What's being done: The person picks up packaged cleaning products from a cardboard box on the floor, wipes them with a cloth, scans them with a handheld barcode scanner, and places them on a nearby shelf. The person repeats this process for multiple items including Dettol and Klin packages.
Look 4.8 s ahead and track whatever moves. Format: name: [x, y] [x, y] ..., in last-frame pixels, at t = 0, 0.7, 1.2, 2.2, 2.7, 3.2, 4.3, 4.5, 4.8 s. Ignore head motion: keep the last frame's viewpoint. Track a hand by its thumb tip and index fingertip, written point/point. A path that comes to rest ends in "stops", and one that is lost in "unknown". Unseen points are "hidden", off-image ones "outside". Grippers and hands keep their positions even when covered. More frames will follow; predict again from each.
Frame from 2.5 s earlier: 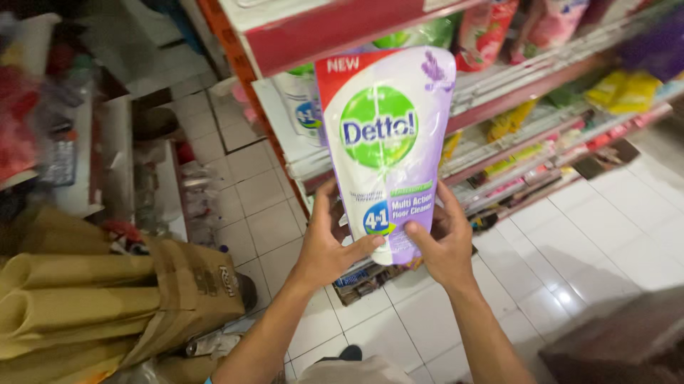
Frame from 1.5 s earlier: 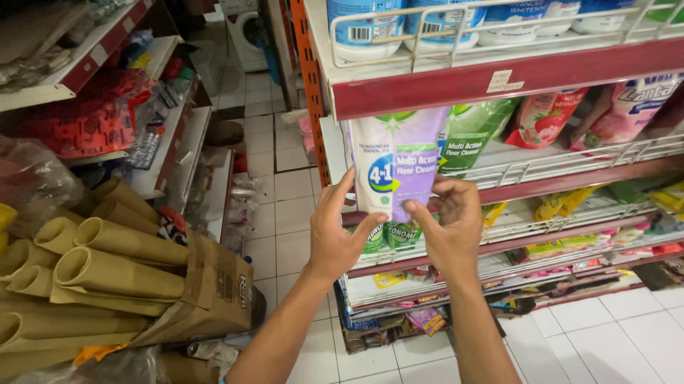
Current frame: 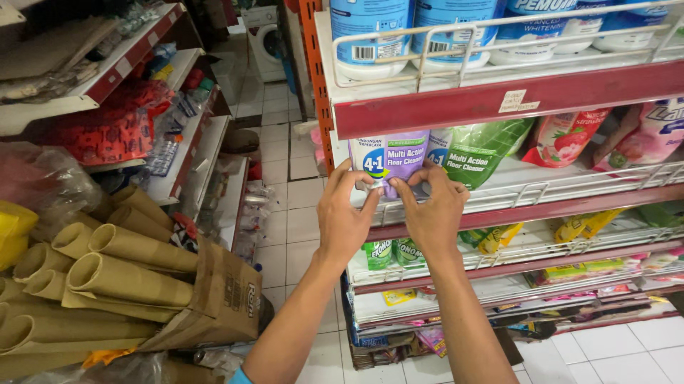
left hand: [379, 192]/[367, 184] [381, 210]/[376, 200] [382, 215]/[377, 199] outside outside outside outside outside outside
right hand: [393, 184]/[415, 180] [401, 198]/[410, 199] [425, 211]/[435, 201] outside outside outside outside outside outside

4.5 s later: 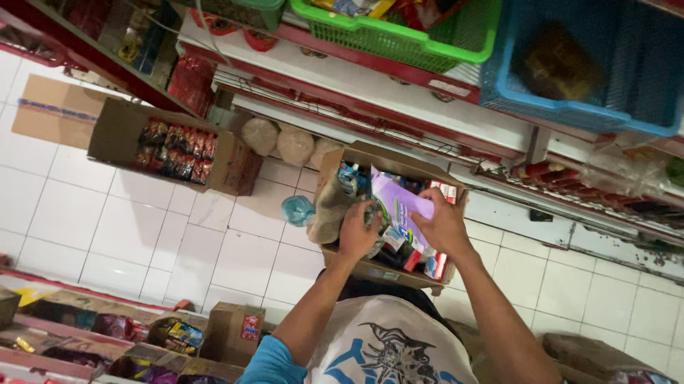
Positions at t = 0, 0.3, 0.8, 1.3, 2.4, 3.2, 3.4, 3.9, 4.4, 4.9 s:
purple and white Dettol pouch: [402, 210] [398, 217] [357, 238] [360, 269] [415, 243] [420, 244] [407, 186] [422, 202] [400, 204] [401, 221]
green checked wiping cloth: [375, 222] [378, 221] [382, 219] [375, 224] [442, 190] [446, 183] [431, 223] [462, 213] [432, 221] [423, 213]
left hand: [380, 213]/[373, 202] [380, 204]/[396, 206] [355, 236]/[335, 214] [355, 267]/[342, 252] [392, 217]/[406, 208] [392, 206]/[408, 191] [373, 200]/[397, 184] [377, 196]/[410, 179] [417, 234]/[393, 207] [385, 235]/[411, 217]
right hand: [410, 213]/[422, 197] [403, 256]/[398, 246] [414, 234]/[414, 227] [381, 221]/[381, 218] [413, 219]/[416, 183] [412, 228]/[419, 188] [415, 271]/[416, 241] [449, 224]/[447, 195] [429, 248]/[430, 234] [420, 254]/[418, 220]

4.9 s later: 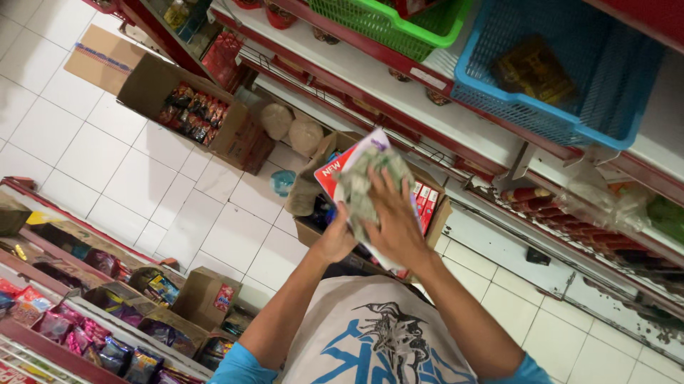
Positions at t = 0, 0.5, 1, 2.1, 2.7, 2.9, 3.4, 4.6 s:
purple and white Dettol pouch: [358, 192] [332, 184] [323, 190] [381, 204] [369, 212] [368, 208] [374, 208] [370, 215]
green checked wiping cloth: [375, 183] [390, 216] [405, 191] hidden [380, 178] stops
black handheld barcode scanner: [324, 211] [324, 211] [324, 211] [324, 211] [324, 211] [324, 211] [338, 218] [410, 220]
left hand: [340, 202]/[372, 195] [307, 189]/[336, 179] [300, 191]/[321, 183] [353, 200]/[361, 200] [356, 230]/[354, 228] [366, 255]/[369, 242] [361, 256]/[360, 239] [376, 224]/[347, 217]
right hand: [363, 220]/[368, 188] [383, 229]/[403, 209] [404, 213]/[420, 190] [402, 224]/[406, 200] [374, 258]/[370, 238] [380, 239]/[381, 224] [386, 246]/[388, 227] [398, 236]/[408, 226]

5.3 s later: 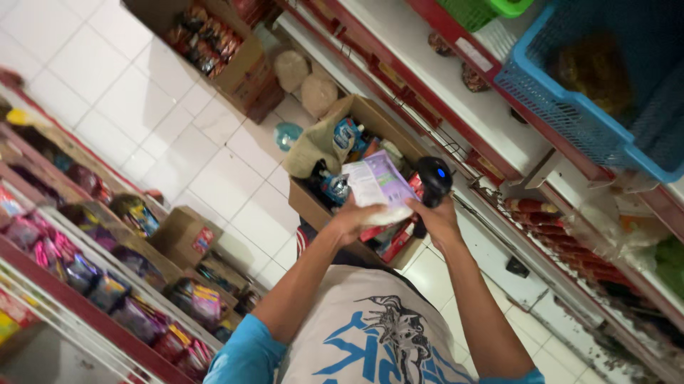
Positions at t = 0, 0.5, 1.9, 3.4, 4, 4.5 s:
purple and white Dettol pouch: [379, 188] [396, 197] [330, 94] [345, 141] [345, 163] [350, 168]
black handheld barcode scanner: [431, 185] [447, 204] [354, 191] [390, 177] [398, 173] [395, 167]
left hand: [382, 210]/[372, 188] [392, 234]/[393, 189] [328, 162]/[330, 114] [332, 174]/[340, 142] [328, 170]/[338, 158] [327, 159]/[350, 163]
right hand: [407, 201]/[418, 195] [422, 217]/[429, 212] [358, 218]/[357, 215] [362, 186]/[381, 179] [368, 182]/[391, 175] [364, 188]/[388, 172]

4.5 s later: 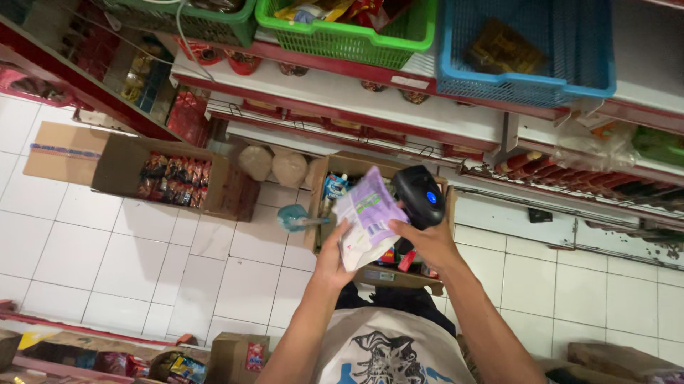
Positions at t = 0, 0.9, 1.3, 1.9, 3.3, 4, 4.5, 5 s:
purple and white Dettol pouch: [369, 218] [322, 180] [318, 194] [379, 182] outside hidden hidden hidden
black handheld barcode scanner: [420, 201] [405, 242] [391, 224] hidden hidden hidden hidden hidden
left hand: [347, 221]/[365, 213] [344, 222]/[318, 192] [337, 231]/[310, 199] [386, 242]/[375, 209] outside outside unknown
right hand: [391, 227]/[402, 204] [400, 264]/[396, 257] [386, 236]/[393, 236] [373, 219]/[379, 201] outside outside outside unknown

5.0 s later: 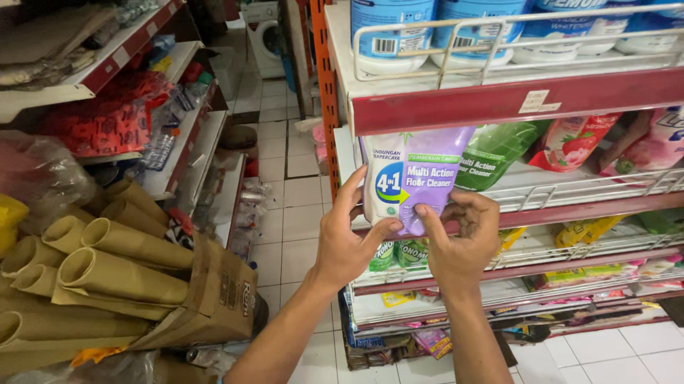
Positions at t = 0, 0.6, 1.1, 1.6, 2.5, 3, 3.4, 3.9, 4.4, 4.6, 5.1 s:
left hand: [401, 222]/[365, 166] [407, 206]/[362, 157] [406, 210]/[376, 177] [396, 200]/[377, 172] [392, 211]/[381, 190] [391, 210]/[388, 166] [395, 218]/[389, 168] [435, 258]/[421, 233] outside outside outside
right hand: [421, 206]/[455, 194] [424, 206]/[446, 187] [422, 203]/[445, 187] [418, 192]/[435, 188] [424, 201]/[435, 195] [418, 194]/[435, 169] [418, 197]/[435, 169] [502, 273]/[527, 252] outside outside outside

